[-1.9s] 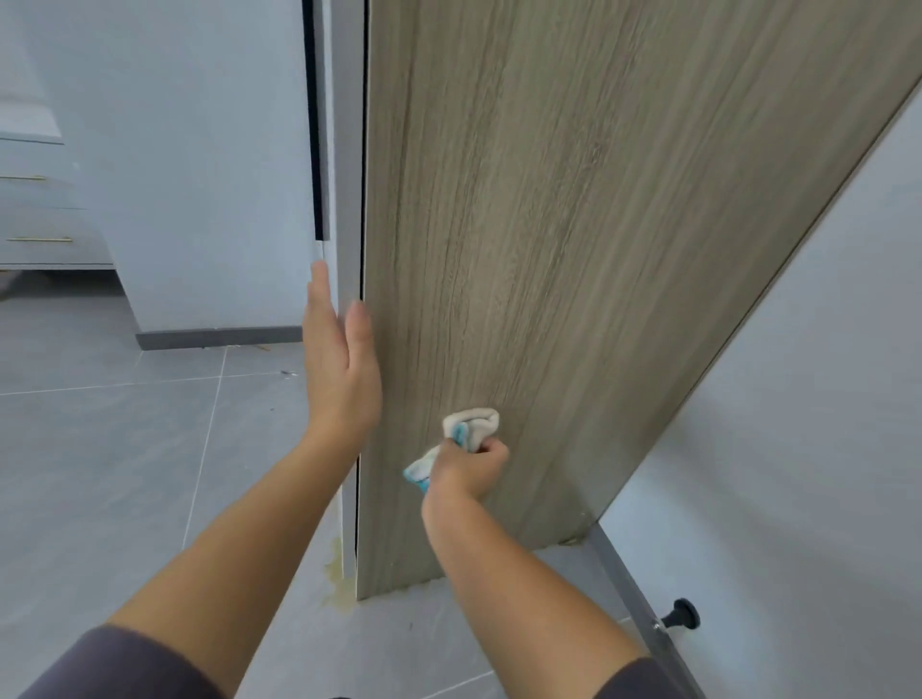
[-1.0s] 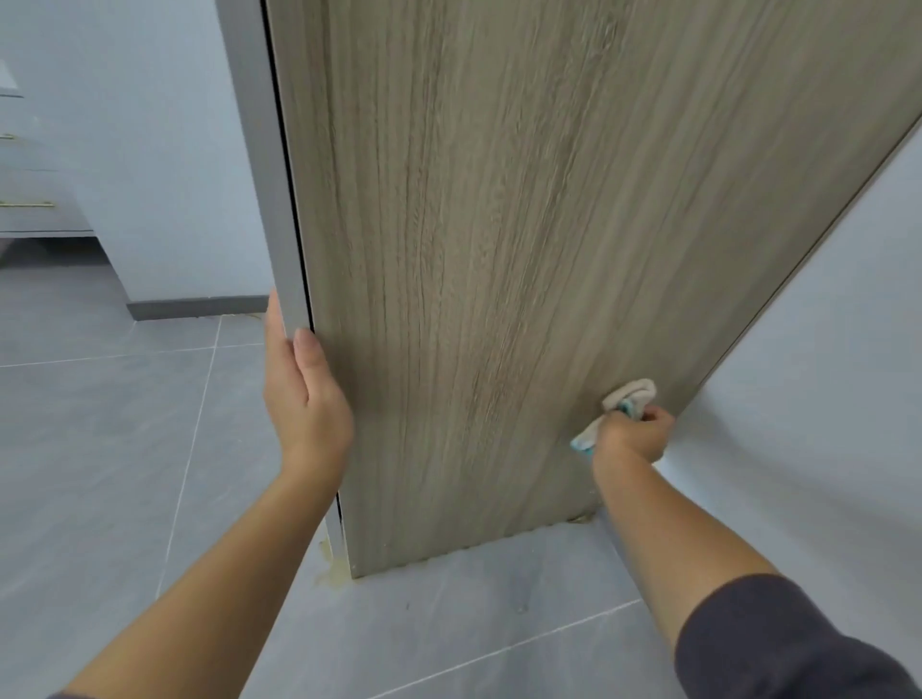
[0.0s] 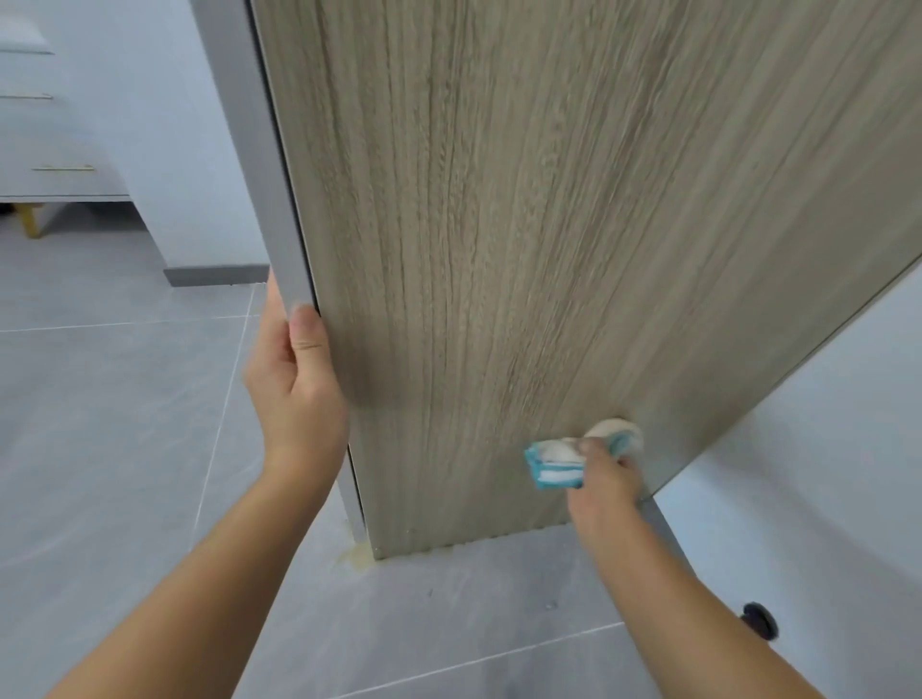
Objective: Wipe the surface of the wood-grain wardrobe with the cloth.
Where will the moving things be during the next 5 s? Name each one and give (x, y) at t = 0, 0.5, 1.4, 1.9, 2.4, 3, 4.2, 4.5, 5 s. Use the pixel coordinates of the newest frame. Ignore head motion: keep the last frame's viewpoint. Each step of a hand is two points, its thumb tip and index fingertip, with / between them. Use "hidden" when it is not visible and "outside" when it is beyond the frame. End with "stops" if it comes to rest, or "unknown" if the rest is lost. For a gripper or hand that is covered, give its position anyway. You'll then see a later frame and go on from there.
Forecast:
white cloth with blue trim: (579, 454) (395, 391) (408, 501) (414, 543) (421, 532) (487, 377) (490, 536) (519, 497) (586, 378)
left hand: (300, 310)/(315, 290) (307, 306)/(305, 260) (388, 503)/(383, 515) (402, 546)/(391, 551) (402, 530)/(391, 537) (448, 366)/(420, 394) (479, 530)/(461, 536) (493, 492)/(479, 506) (553, 365)/(534, 389)
right hand: (577, 439)/(592, 439) (382, 376)/(403, 372) (398, 490)/(412, 491) (410, 535)/(428, 545) (431, 527)/(438, 528) (508, 358)/(519, 370) (500, 529)/(504, 533) (533, 486)/(538, 486) (607, 355)/(618, 370)

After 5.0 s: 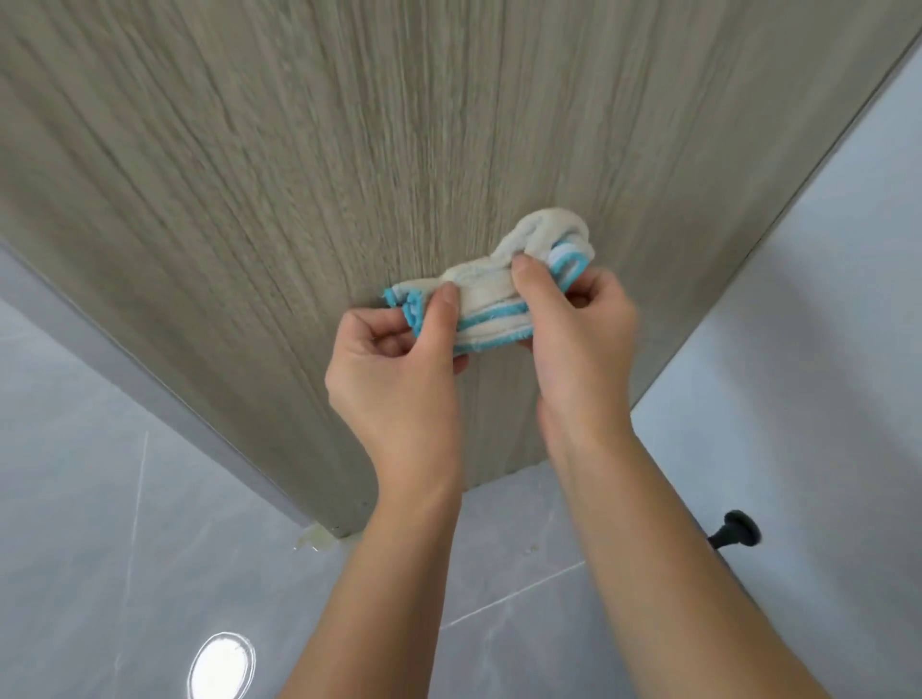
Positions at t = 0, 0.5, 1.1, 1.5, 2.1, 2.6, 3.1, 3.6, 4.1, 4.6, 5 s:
white cloth with blue trim: (490, 291) (506, 440) (513, 469) (539, 414) (599, 271) (562, 425) (557, 457) (648, 335) (644, 360) (597, 437) (600, 431)
left hand: (442, 280)/(422, 317) (482, 440)/(472, 458) (503, 469)/(493, 478) (508, 414)/(499, 429) (556, 273)/(548, 296) (537, 431)/(536, 438) (545, 458)/(535, 463) (610, 349)/(609, 358) (619, 375)/(620, 380) (582, 441)/(575, 447) (577, 437)/(579, 443)
right hand: (514, 258)/(533, 275) (515, 433)/(522, 436) (524, 466)/(528, 465) (556, 400)/(569, 403) (625, 241)/(646, 259) (577, 412)/(581, 419) (567, 448)/(573, 451) (671, 316)/(679, 321) (662, 347)/(672, 356) (606, 426)/(611, 431) (612, 422)/(616, 427)

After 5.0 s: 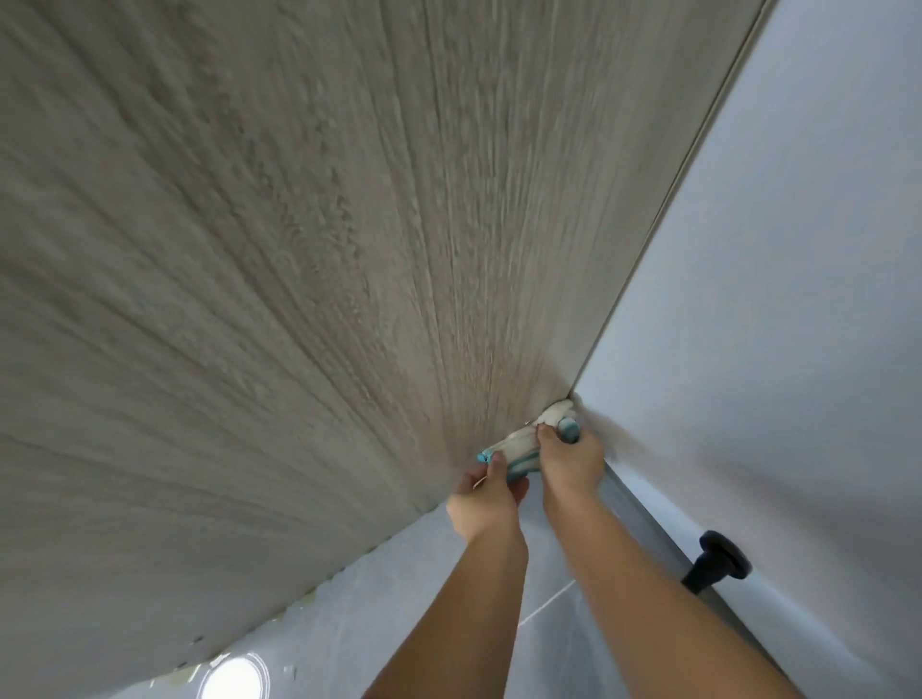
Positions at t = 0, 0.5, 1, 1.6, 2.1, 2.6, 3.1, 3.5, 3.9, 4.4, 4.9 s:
white cloth with blue trim: (527, 442) (497, 352) hidden (439, 481) hidden hidden hidden hidden hidden hidden hidden
left hand: (498, 459)/(501, 466) (426, 384)/(438, 406) unknown
right hand: (542, 424)/(549, 430) (533, 299)/(551, 312) unknown

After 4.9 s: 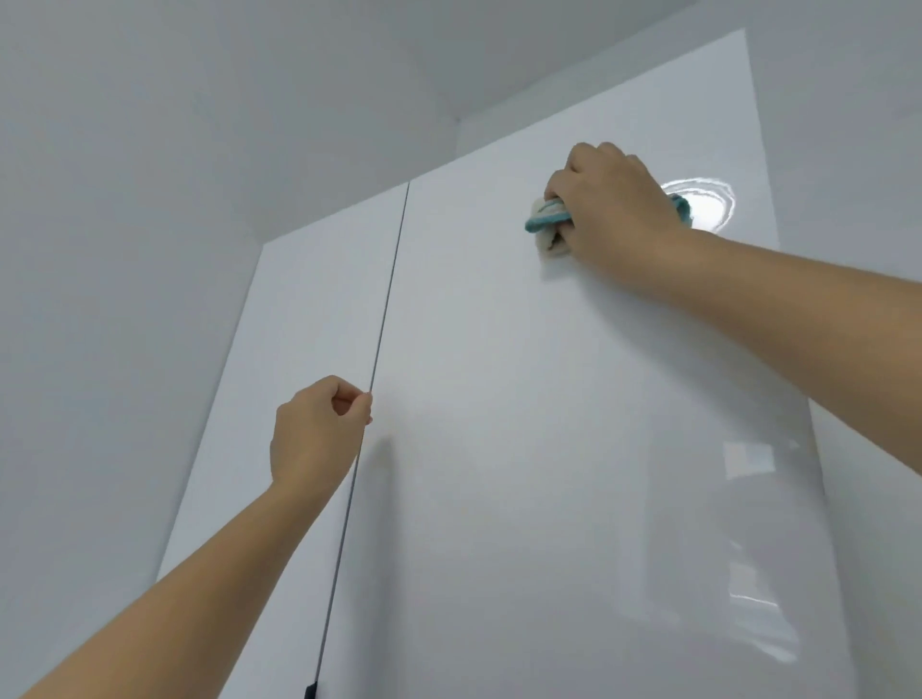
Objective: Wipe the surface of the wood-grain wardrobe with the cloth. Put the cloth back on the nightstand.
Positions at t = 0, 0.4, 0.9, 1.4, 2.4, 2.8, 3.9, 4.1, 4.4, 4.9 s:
white cloth with blue trim: (555, 221) (483, 211) (401, 338) (359, 530) (520, 360) outside outside outside outside hidden
left hand: (357, 393)/(363, 406) (350, 376)/(354, 373) (327, 537)/(336, 540) outside outside (320, 689)/outside outside/(304, 682) outside outside unknown
right hand: (564, 207)/(557, 192) (485, 207)/(484, 195) (396, 346)/(396, 331) (370, 531)/(354, 511) (520, 347)/(519, 342) outside outside outside outside unknown

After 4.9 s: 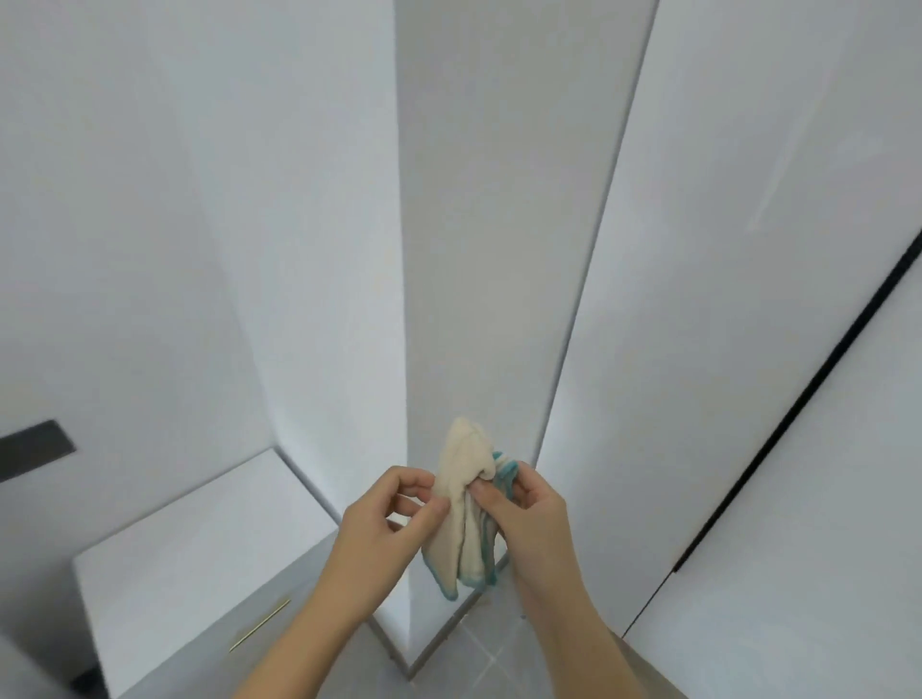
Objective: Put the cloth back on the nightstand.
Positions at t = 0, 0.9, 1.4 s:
white cloth with blue trim: (467, 507) (212, 530) (223, 550)
left hand: (442, 499)/(442, 491) (188, 536)/(189, 528) (192, 559)/(199, 545)
right hand: (471, 487)/(473, 479) (232, 519)/(235, 520) (242, 550)/(242, 546)

